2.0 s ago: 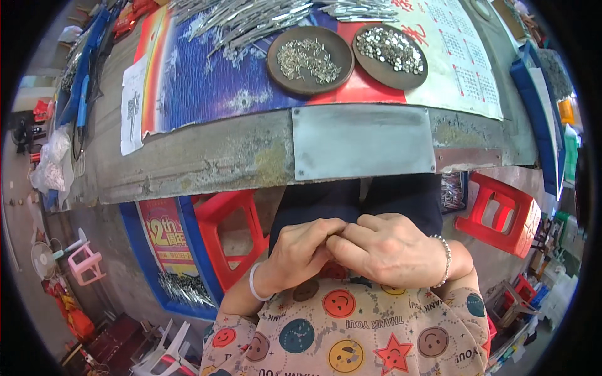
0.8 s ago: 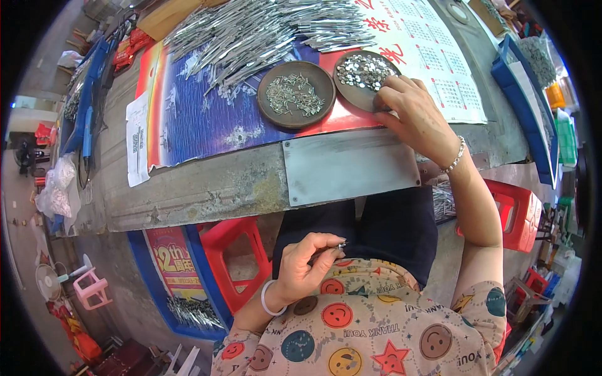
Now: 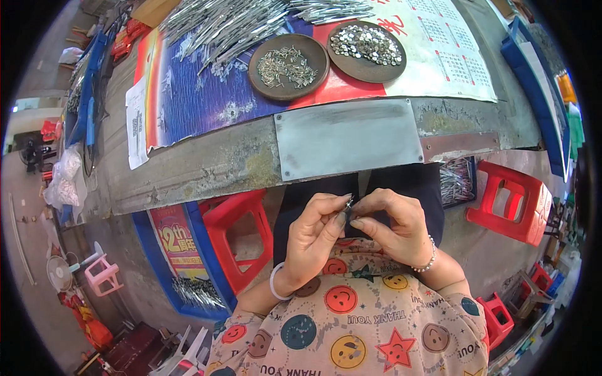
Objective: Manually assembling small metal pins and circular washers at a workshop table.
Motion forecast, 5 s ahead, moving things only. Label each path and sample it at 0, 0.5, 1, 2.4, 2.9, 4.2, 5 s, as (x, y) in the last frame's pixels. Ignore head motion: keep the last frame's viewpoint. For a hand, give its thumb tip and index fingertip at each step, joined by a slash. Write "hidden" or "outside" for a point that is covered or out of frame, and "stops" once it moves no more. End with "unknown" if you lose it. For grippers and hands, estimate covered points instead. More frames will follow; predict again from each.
slim metal clip: (347, 206) (360, 214) (367, 225) (367, 217) (370, 212) (361, 218) (375, 133)
small round metal washer: hidden (361, 215) (368, 227) (370, 217) hidden (361, 217) hidden
left hand: (342, 221)/(347, 200) (352, 235)/(360, 216) (359, 240)/(365, 226) (363, 229)/(367, 214) (371, 229)/(376, 218) (355, 234)/(353, 222) (363, 140)/(380, 126)
right hand: (356, 227)/(361, 216) (360, 226)/(369, 219) (367, 234)/(375, 218) (363, 219)/(369, 212) (364, 214)/(378, 214) (365, 196)/(395, 164) (331, 201)/(339, 194)

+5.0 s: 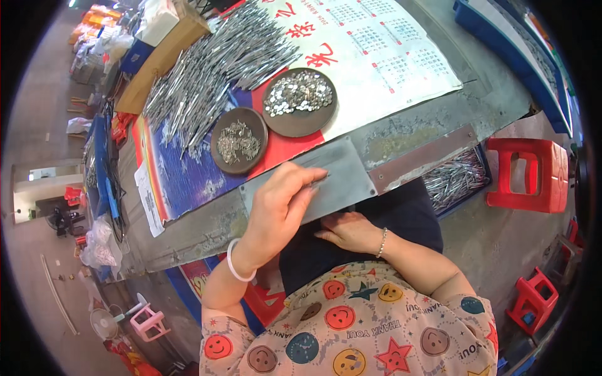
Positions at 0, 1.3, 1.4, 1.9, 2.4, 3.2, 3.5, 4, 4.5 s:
slim metal clip: (318, 181) (316, 165) (312, 166) (325, 238) (330, 252) (326, 247) stops
left hand: (309, 191)/(320, 175) (295, 180)/(314, 167) (294, 186)/(310, 170) (318, 256)/(320, 230) (331, 271)/(322, 253) (332, 264)/(323, 247) (334, 259)/(326, 244) (327, 259)/(320, 247) (326, 259)/(318, 244)
right hand: (319, 237)/(329, 227) (324, 228)/(325, 215) (329, 242)/(331, 231) (325, 246)/(332, 237) (323, 255)/(335, 253) (322, 247)/(333, 241) (326, 244)/(332, 240) (323, 246)/(331, 242) (322, 249)/(329, 244)

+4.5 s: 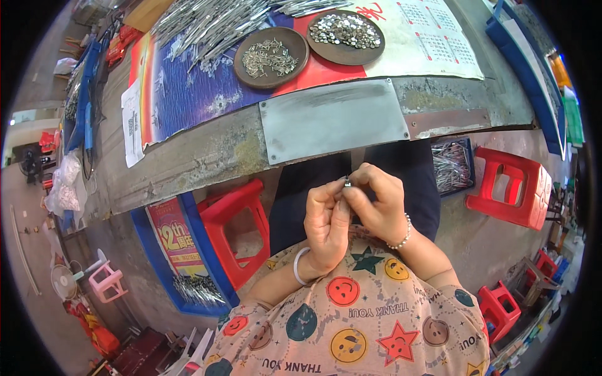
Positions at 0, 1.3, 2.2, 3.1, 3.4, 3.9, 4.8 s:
slim metal clip: (346, 184) (351, 191) (344, 192) (350, 189) (198, 248) (200, 293) hidden
left hand: (345, 203)/(340, 183) (348, 210)/(345, 189) (338, 210)/(337, 191) (340, 203)/(338, 184) (204, 254)/(197, 246) (201, 294)/(198, 292) (161, 71)/(161, 62)
right hand: (345, 188)/(352, 184) (360, 179)/(357, 189) (345, 191)/(349, 188) (364, 166)/(354, 180) (334, 174)/(326, 188) (296, 212)/(305, 211) (312, 182)/(318, 190)

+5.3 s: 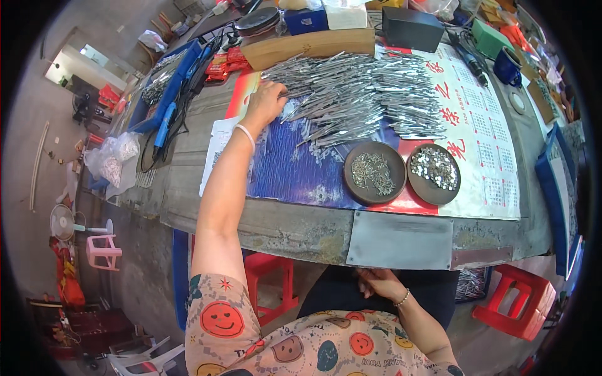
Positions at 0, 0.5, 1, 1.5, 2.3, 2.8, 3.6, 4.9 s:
small bunch of slim metal clips: hidden (295, 90) (257, 111) (288, 170) (287, 180) stops
slim metal clip: hidden hidden hidden hidden (279, 164) (293, 176) (365, 313) (360, 304)
left hand: (284, 100)/(282, 92) (282, 92)/(283, 92) (243, 121)/(244, 114) (268, 177)/(271, 170) (275, 170)/(268, 169) (287, 182)/(289, 173) (357, 317)/(370, 311) (351, 306)/(361, 302)
right hand: (359, 270)/(356, 276) (359, 271)/(355, 276) (355, 272)/(350, 274) (357, 271)/(353, 275) (357, 272)/(353, 274) (357, 275)/(355, 278) (386, 181)/(389, 172) (380, 165)/(384, 158)

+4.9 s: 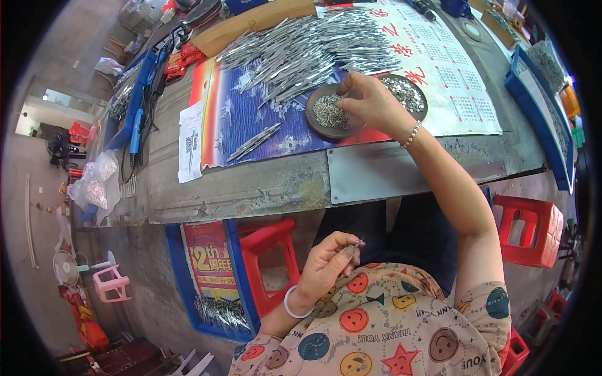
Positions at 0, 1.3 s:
slim metal clip: (358, 245) (379, 245)
small metal pin: (338, 99) (382, 243)
right hand: (340, 103)/(343, 97) (378, 235)/(384, 228)

